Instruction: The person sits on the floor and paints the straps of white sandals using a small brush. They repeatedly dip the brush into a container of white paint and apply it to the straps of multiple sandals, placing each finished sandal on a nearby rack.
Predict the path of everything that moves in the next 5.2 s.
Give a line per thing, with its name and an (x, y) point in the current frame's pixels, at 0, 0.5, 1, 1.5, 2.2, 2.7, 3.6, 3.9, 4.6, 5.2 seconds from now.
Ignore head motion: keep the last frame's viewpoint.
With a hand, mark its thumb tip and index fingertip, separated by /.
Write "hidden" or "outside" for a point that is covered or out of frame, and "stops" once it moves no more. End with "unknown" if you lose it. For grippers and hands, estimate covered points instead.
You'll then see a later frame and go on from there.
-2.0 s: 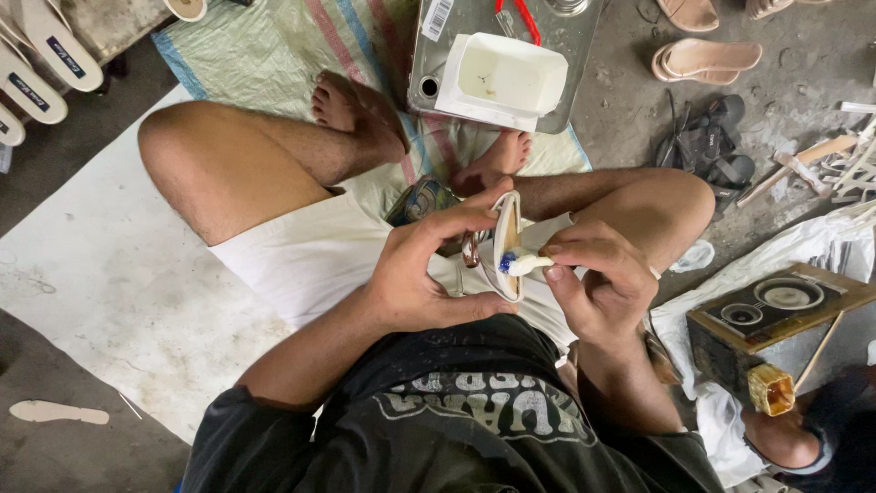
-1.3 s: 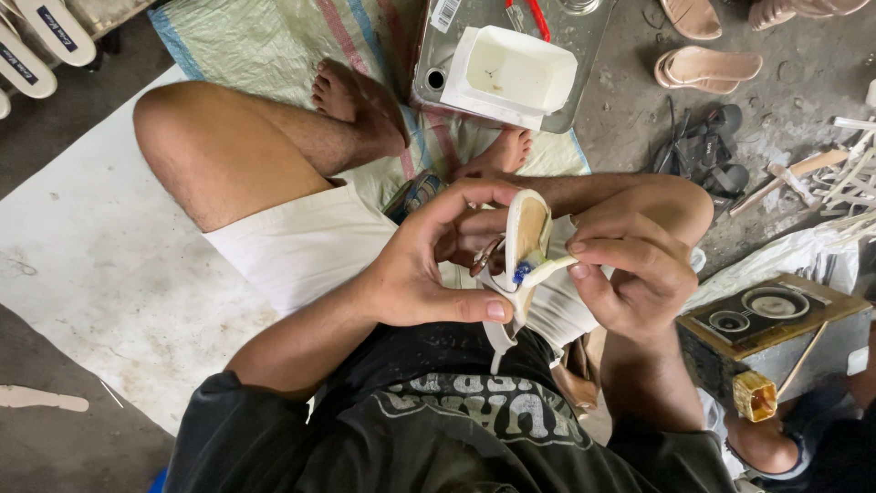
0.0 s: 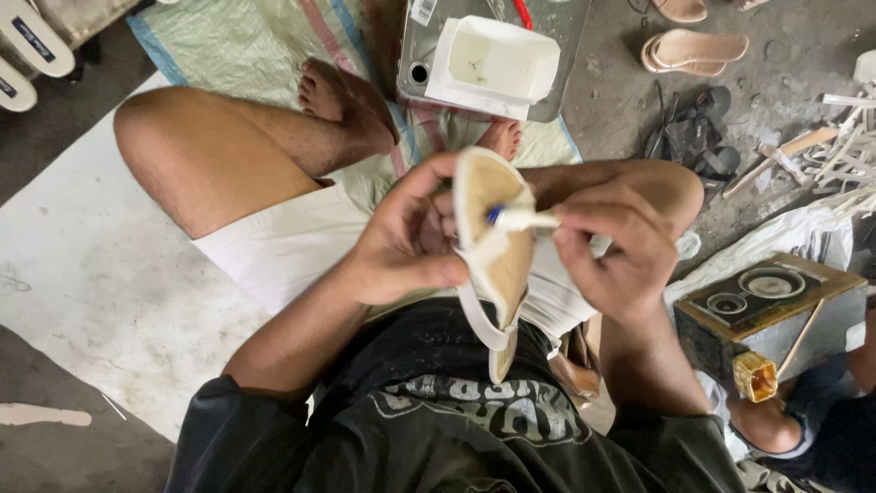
white and blue toothbrush: (534, 219) (574, 231) (504, 178) (532, 60) (532, 157) (519, 198) (513, 219) (498, 240) (491, 247) (491, 258)
white strapped sandal: (493, 257) (454, 188) (413, 120) (409, 153) (481, 202) (480, 190) (470, 161) (464, 156) (445, 149) (413, 139)
left hand: (462, 273)/(481, 165) (385, 154)/(420, 86) (404, 150)/(447, 135) (382, 160)/(425, 160) (443, 227)/(492, 214) (440, 233)/(485, 195) (431, 243)/(484, 193) (425, 236)/(480, 184) (404, 220)/(469, 174) (393, 223)/(441, 153)
right hand: (556, 224)/(567, 215) (529, 259)/(527, 220) (481, 218)/(482, 186) (552, 71)/(547, 59) (551, 178)/(556, 165) (541, 201)/(546, 193) (535, 220)/(543, 209) (518, 236)/(523, 228) (517, 250)/(515, 236) (516, 265)/(515, 252)

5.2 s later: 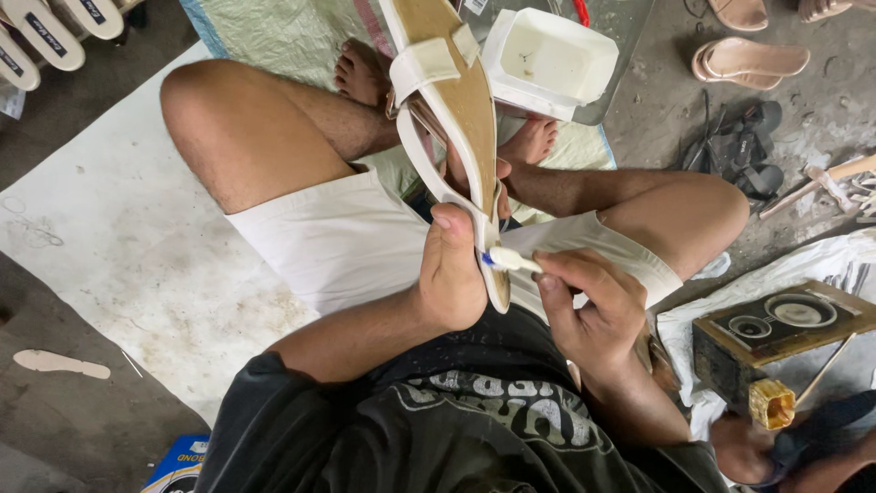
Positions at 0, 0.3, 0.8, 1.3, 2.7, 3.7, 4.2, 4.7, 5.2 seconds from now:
white and blue toothbrush: (523, 263) (526, 258) (555, 319) (675, 169) (529, 253) (594, 151) (582, 182) (567, 208) (547, 231)
white strapped sandal: (458, 137) (461, 139) (471, 143) (509, 139) (502, 184) (518, 222) (515, 237) (499, 247) (495, 242)
left hand: (434, 223)/(482, 153) (438, 221)/(466, 141) (435, 161)/(525, 154) (515, 187)/(508, 147) (496, 224)/(482, 221) (484, 238)/(522, 163) (486, 238)/(528, 167) (478, 234)/(526, 154) (470, 224)/(519, 152)
right hand: (548, 272)/(549, 259) (554, 267)/(556, 255) (506, 311)/(549, 269) (583, 198)/(600, 187) (541, 267)/(542, 251) (602, 185)/(616, 164) (601, 193)/(614, 182) (598, 200)/(611, 196) (572, 220)/(584, 214)

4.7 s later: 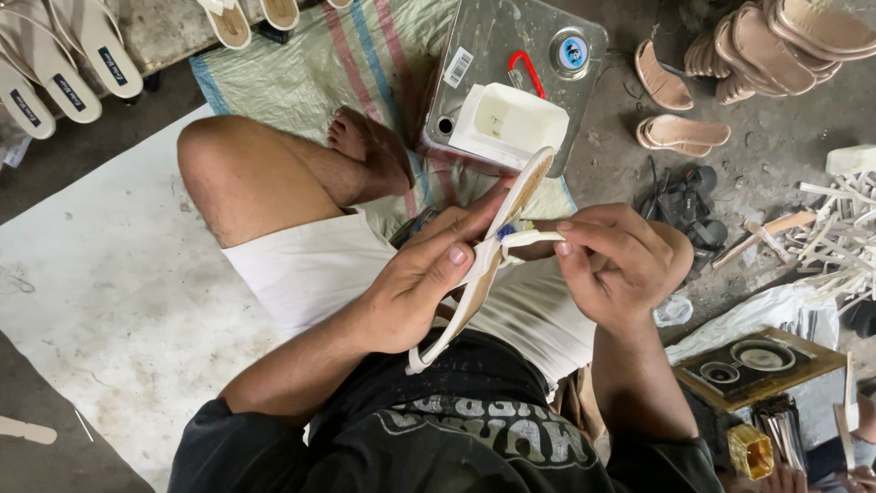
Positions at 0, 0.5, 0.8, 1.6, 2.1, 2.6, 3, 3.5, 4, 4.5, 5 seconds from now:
white and blue toothbrush: (537, 237) (521, 257) (523, 244) (551, 137) (517, 238) (506, 254) (497, 298) (491, 299) (491, 300) (578, 186) (709, 154)
white strapped sandal: (482, 263) (480, 261) (481, 260) (438, 232) (471, 242) (475, 241) (474, 230) (475, 221) (474, 224) (454, 226) (524, 204)
left hand: (464, 249)/(501, 189) (457, 242)/(496, 188) (455, 242)/(492, 191) (416, 190)/(450, 195) (453, 211)/(470, 236) (454, 214)/(471, 238) (449, 207)/(474, 225) (445, 201)/(479, 211) (445, 195)/(475, 206) (460, 268)/(445, 191) (491, 329)/(494, 295)
right hand: (561, 230)/(571, 226) (541, 248)/(551, 241) (548, 246)/(555, 238) (573, 145)/(576, 141) (528, 250)/(531, 239) (519, 254)/(524, 246) (517, 287)/(520, 278) (510, 289)/(511, 284) (515, 289)/(517, 280) (571, 220)/(528, 193) (568, 235)/(628, 189)

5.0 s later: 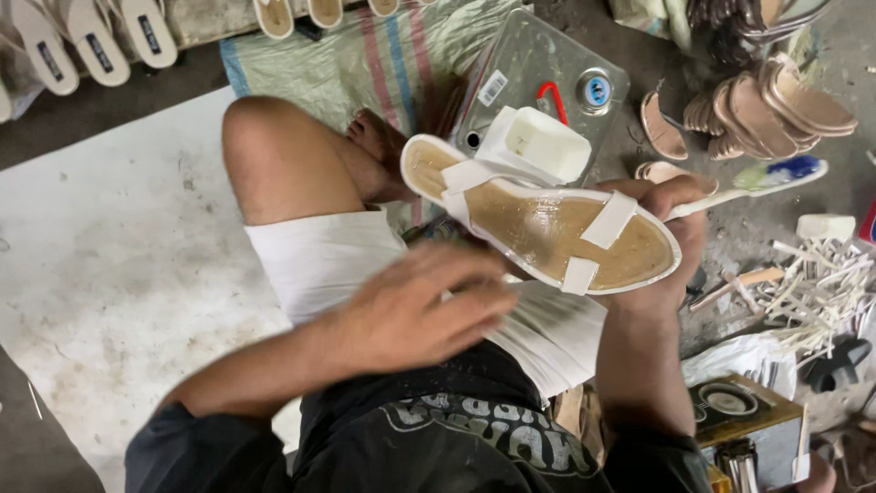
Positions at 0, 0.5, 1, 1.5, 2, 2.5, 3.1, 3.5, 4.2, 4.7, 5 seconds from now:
white and blue toothbrush: (725, 194) (643, 156) (609, 223) (613, 229) (611, 231) (568, 234) (607, 193) (590, 161) (572, 267) (573, 267) (578, 275)
white strapped sandal: (545, 222) (507, 209) (216, 37) (232, 27) stops
white strapped sandal: (146, 27) (146, 27) (146, 27) (146, 27) (138, 65) (498, 171) (512, 283) (526, 215) (565, 226) (566, 226) (579, 240)
left hand: (514, 324)/(530, 288) (415, 246)/(408, 168) (238, 49)/(151, 38) (249, 30)/(168, 14) (176, 121)/(162, 107) (417, 226)/(425, 185) (471, 238)/(499, 224) (510, 268)/(479, 188) (544, 286)/(540, 248) (542, 296)/(545, 258) (547, 302)/(541, 251)
right hand: (593, 249)/(649, 217) (549, 212)/(597, 170) (560, 231)/(579, 222) (566, 237)/(579, 230) (561, 234)/(578, 223) (492, 262)/(521, 259) (611, 212)/(625, 204) (608, 175)/(599, 160) (578, 282)/(582, 270) (578, 279)/(590, 268) (583, 289)/(592, 277)

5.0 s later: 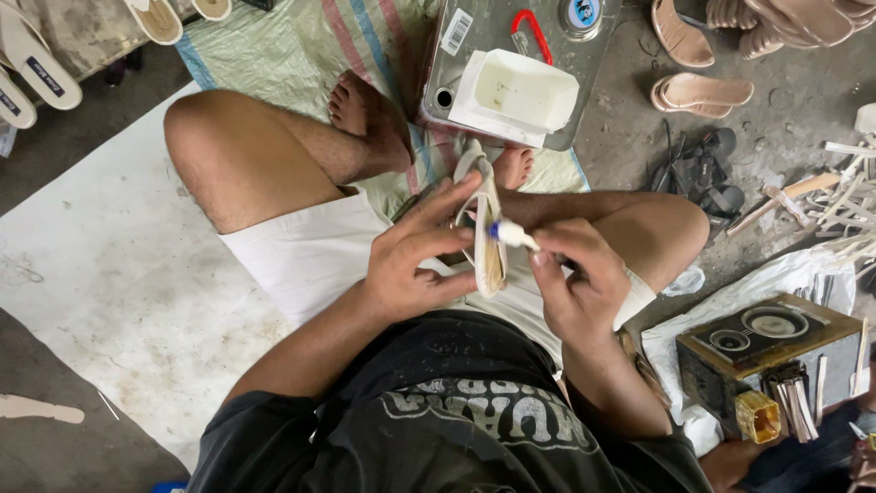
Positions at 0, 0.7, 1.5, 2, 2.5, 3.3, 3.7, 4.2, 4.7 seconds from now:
white and blue toothbrush: (526, 241) (519, 248) (554, 236) (531, 253) (539, 237) (558, 187) (558, 261) (543, 157) (548, 102)
white strapped sandal: (485, 222) (487, 245) (483, 268) (478, 264) (480, 264) (488, 271) (443, 169) (412, 140) (413, 166)
left hand: (492, 278)/(467, 229) (489, 307)/(482, 215) (472, 267)/(507, 189) (458, 222)/(491, 166) (463, 223)/(488, 164) (452, 218)/(506, 206) (358, 136)/(417, 98) (393, 169)/(450, 165) (381, 175)/(440, 176)
right hand: (534, 255)/(540, 241) (534, 252)/(542, 243) (561, 237)/(574, 230) (549, 250)/(556, 241) (563, 243)/(570, 236) (567, 208)/(567, 196) (506, 287)/(503, 245) (547, 176)/(552, 157) (578, 113)/(579, 105)

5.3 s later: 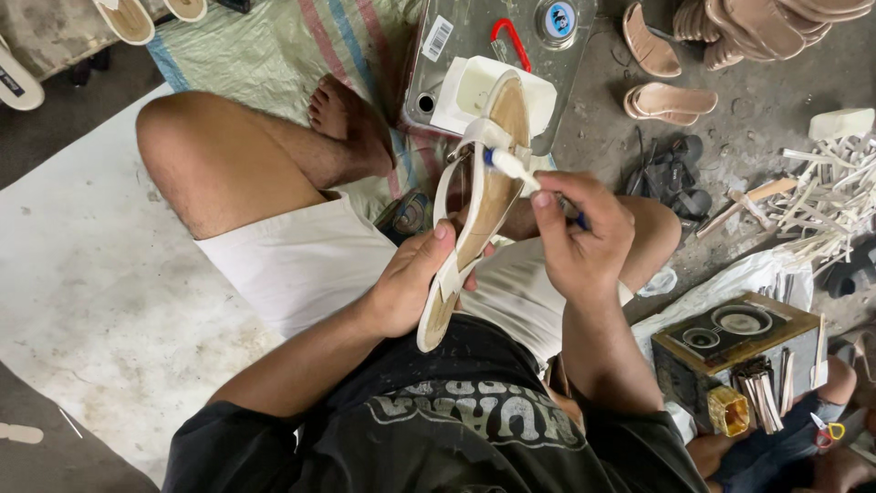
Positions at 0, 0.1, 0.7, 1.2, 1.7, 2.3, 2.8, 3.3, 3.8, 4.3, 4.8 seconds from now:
white and blue toothbrush: (531, 182) (529, 189) (494, 238) (486, 243) (491, 255) (493, 262) (491, 286) (611, 198) (525, 84) (570, 164) (500, 235)
white strapped sandal: (476, 208) (477, 210) (468, 166) (455, 166) (447, 164) (425, 154) (417, 152) (479, 157) (447, 174) (439, 181) (467, 185)
left hand: (438, 227)/(487, 251) (440, 227)/(490, 252) (430, 217)/(484, 220) (417, 215)/(474, 176) (420, 212)/(466, 160) (411, 221)/(427, 144) (383, 180)/(460, 165) (470, 218)/(456, 176) (458, 216)/(415, 150) (449, 210)/(419, 184) (467, 222)/(448, 227)
right hand: (539, 197)/(543, 185) (538, 196)/(543, 186) (506, 242)/(512, 233) (498, 248)/(505, 239) (506, 260)/(510, 249) (505, 271)/(507, 260) (494, 291)/(503, 273) (544, 199)/(563, 197) (543, 103)/(533, 86) (588, 173)/(583, 165) (512, 245)/(505, 231)

